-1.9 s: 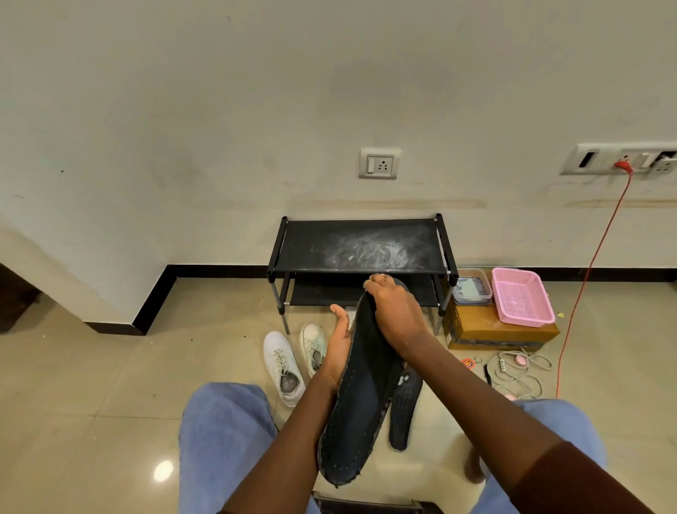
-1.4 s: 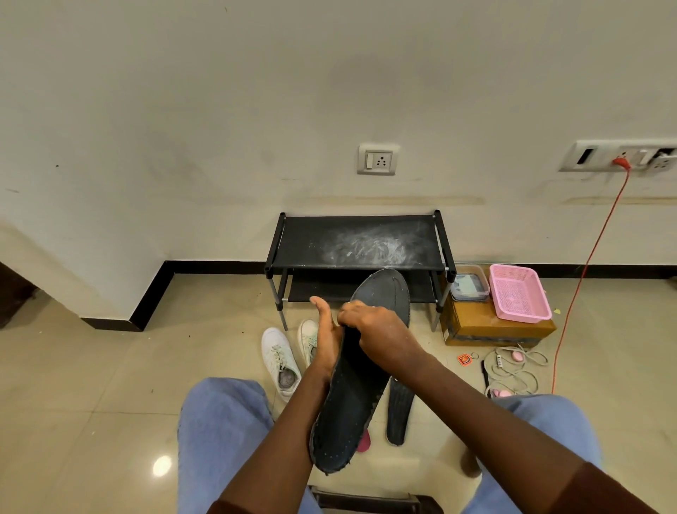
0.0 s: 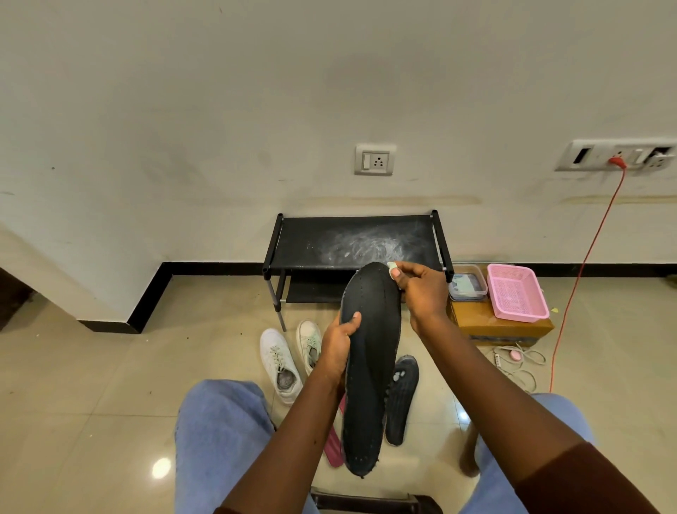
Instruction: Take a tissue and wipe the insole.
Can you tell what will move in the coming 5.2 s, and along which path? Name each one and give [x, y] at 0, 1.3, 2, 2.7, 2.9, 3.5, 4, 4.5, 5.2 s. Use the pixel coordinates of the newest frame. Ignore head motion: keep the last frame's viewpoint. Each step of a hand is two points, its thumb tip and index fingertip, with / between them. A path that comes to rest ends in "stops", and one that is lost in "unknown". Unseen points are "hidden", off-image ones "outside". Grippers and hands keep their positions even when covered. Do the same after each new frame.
plain black insole: [368, 366] [358, 339] [333, 304] [320, 295] [341, 316] [369, 338] [375, 338] [356, 320] [339, 294]
crumpled white tissue: [392, 268] [375, 298] [375, 335] [389, 336] [359, 290] [339, 284] [325, 275] [337, 294] [372, 341]
left hand: [360, 314]/[363, 312] [335, 299]/[327, 286] [304, 282]/[295, 275] [275, 270]/[303, 258] [298, 285]/[329, 270] [325, 274]/[372, 269] [339, 278]/[380, 282] [327, 266]/[369, 277] [304, 257]/[339, 270]
right hand: [388, 272]/[389, 264] [371, 304]/[374, 293] [375, 346]/[376, 338] [381, 328]/[383, 323] [356, 284]/[355, 278] [332, 262]/[329, 261] [336, 275]/[326, 270] [344, 296]/[339, 290] [375, 347]/[367, 336]

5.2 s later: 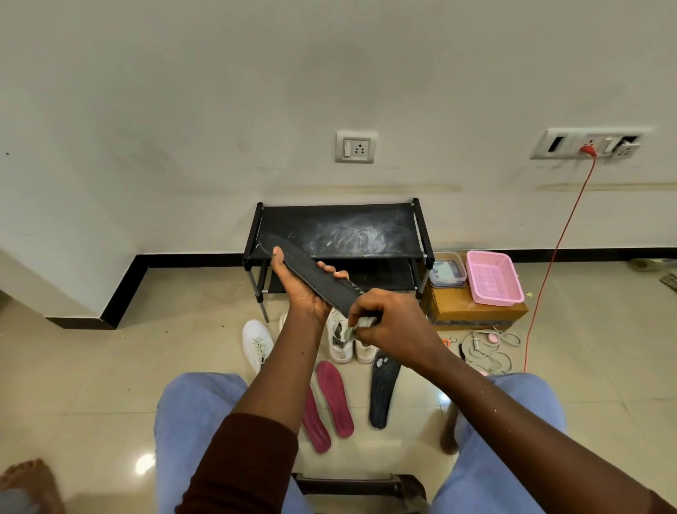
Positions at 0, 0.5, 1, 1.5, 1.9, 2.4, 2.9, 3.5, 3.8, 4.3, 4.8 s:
plain black insole: [320, 283] [329, 294] [357, 319] [355, 310] [360, 324] [366, 322] [372, 317] [379, 318] [375, 304] [401, 346] [421, 371]
crumpled white tissue: [353, 329] [343, 341] [338, 292] [348, 345] [358, 284] [354, 290] [369, 324] [377, 293] [377, 364] [411, 364] [423, 394]
left hand: [283, 245]/[320, 258] [283, 252]/[327, 250] [321, 261]/[360, 262] [322, 261]/[366, 259] [332, 264]/[371, 264] [345, 255]/[385, 265] [350, 262]/[385, 269] [358, 261]/[389, 266] [351, 258]/[383, 263] [388, 303]/[391, 314] [416, 372]/[421, 369]
right hand: [356, 334]/[348, 324] [350, 347]/[344, 337] [347, 284]/[337, 276] [354, 335]/[339, 330] [372, 282]/[359, 278] [369, 296]/[352, 288] [374, 347]/[366, 333] [387, 302]/[376, 291] [381, 383]/[376, 363] [414, 369]/[409, 357] [427, 394]/[425, 387]

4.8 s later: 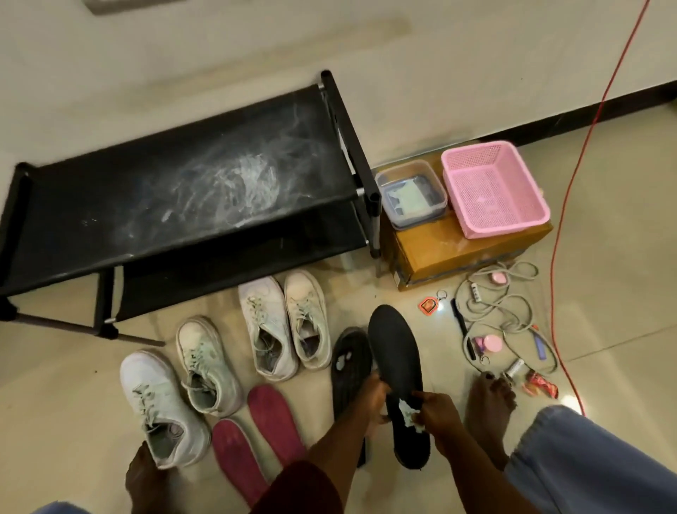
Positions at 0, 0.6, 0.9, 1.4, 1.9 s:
plain black insole: [401, 379] [398, 364] stops
black insole with white marks: [350, 388] [350, 388] [350, 388] [348, 408] hidden
crumpled white tissue: [410, 414] [400, 402] [363, 431] [358, 448] hidden
left hand: [392, 385]/[400, 376] [365, 380]/[365, 370] [339, 405]/[336, 402] [346, 426]/[351, 424] unknown
right hand: [416, 417]/[412, 397] [406, 408]/[404, 389] [367, 436]/[366, 413] [363, 455]/[354, 447] unknown

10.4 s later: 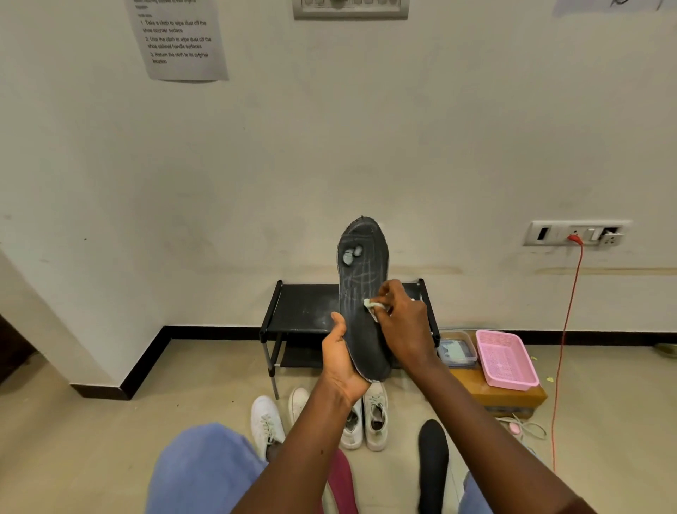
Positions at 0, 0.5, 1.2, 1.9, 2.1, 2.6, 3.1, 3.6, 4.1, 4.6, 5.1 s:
black insole with white marks: [364, 297] [356, 299] [364, 302] [376, 312] [373, 310] [377, 314] [367, 312] [371, 312] [353, 306] [363, 306] [347, 298]
crumpled white tissue: [372, 307] [357, 342] [355, 340] [359, 322] [357, 341] [363, 302] [353, 355] [358, 311] [360, 363] [372, 312] [368, 366]
left hand: [339, 311]/[383, 310] [326, 312]/[368, 312] [339, 313]/[381, 321] [354, 318]/[386, 320] [343, 318]/[382, 325] [350, 314]/[385, 317] [334, 314]/[374, 317] [343, 312]/[382, 313] [333, 299]/[369, 304] [347, 309]/[383, 315] [334, 306]/[365, 309]
right hand: [374, 303]/[378, 294] [358, 339]/[357, 327] [361, 339]/[354, 326] [364, 317]/[357, 307] [362, 335]/[354, 325] [362, 302]/[363, 291] [356, 351]/[351, 336] [359, 310]/[361, 298] [362, 360]/[356, 344] [373, 309]/[374, 299] [370, 366]/[370, 352]

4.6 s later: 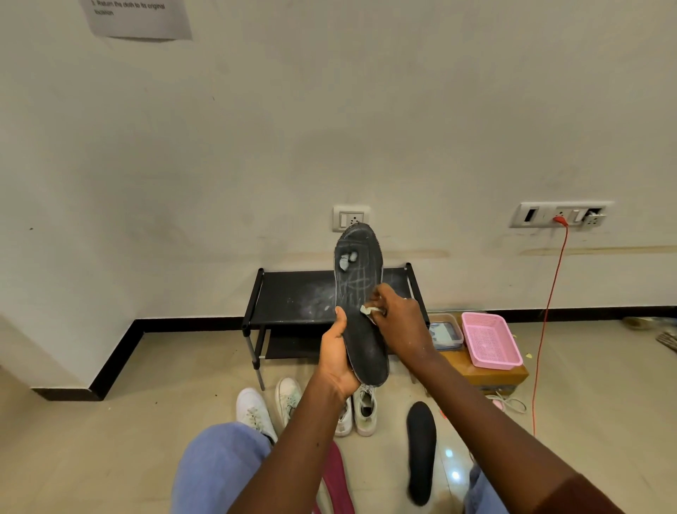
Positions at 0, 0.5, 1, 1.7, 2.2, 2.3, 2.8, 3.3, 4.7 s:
black insole with white marks: [360, 303] [341, 295] [352, 303] [355, 345] [369, 363] [367, 364] [376, 370] [377, 375] [377, 365]
crumpled white tissue: [370, 311] [368, 370] [371, 318] [376, 360] [357, 346] [350, 348] [355, 320] [357, 359] [373, 314]
left hand: [342, 307]/[382, 313] [328, 304]/[362, 307] [336, 313]/[377, 313] [334, 305]/[373, 310] [337, 314]/[378, 321] [335, 315]/[378, 327] [354, 329]/[383, 329] [340, 326]/[388, 343] [353, 318]/[390, 325]
right hand: [371, 307]/[372, 295] [370, 370]/[369, 354] [372, 313]/[372, 304] [376, 361]/[369, 353] [357, 345]/[352, 327] [352, 346]/[344, 328] [361, 317]/[351, 310] [360, 354]/[351, 343] [380, 312]/[372, 305]

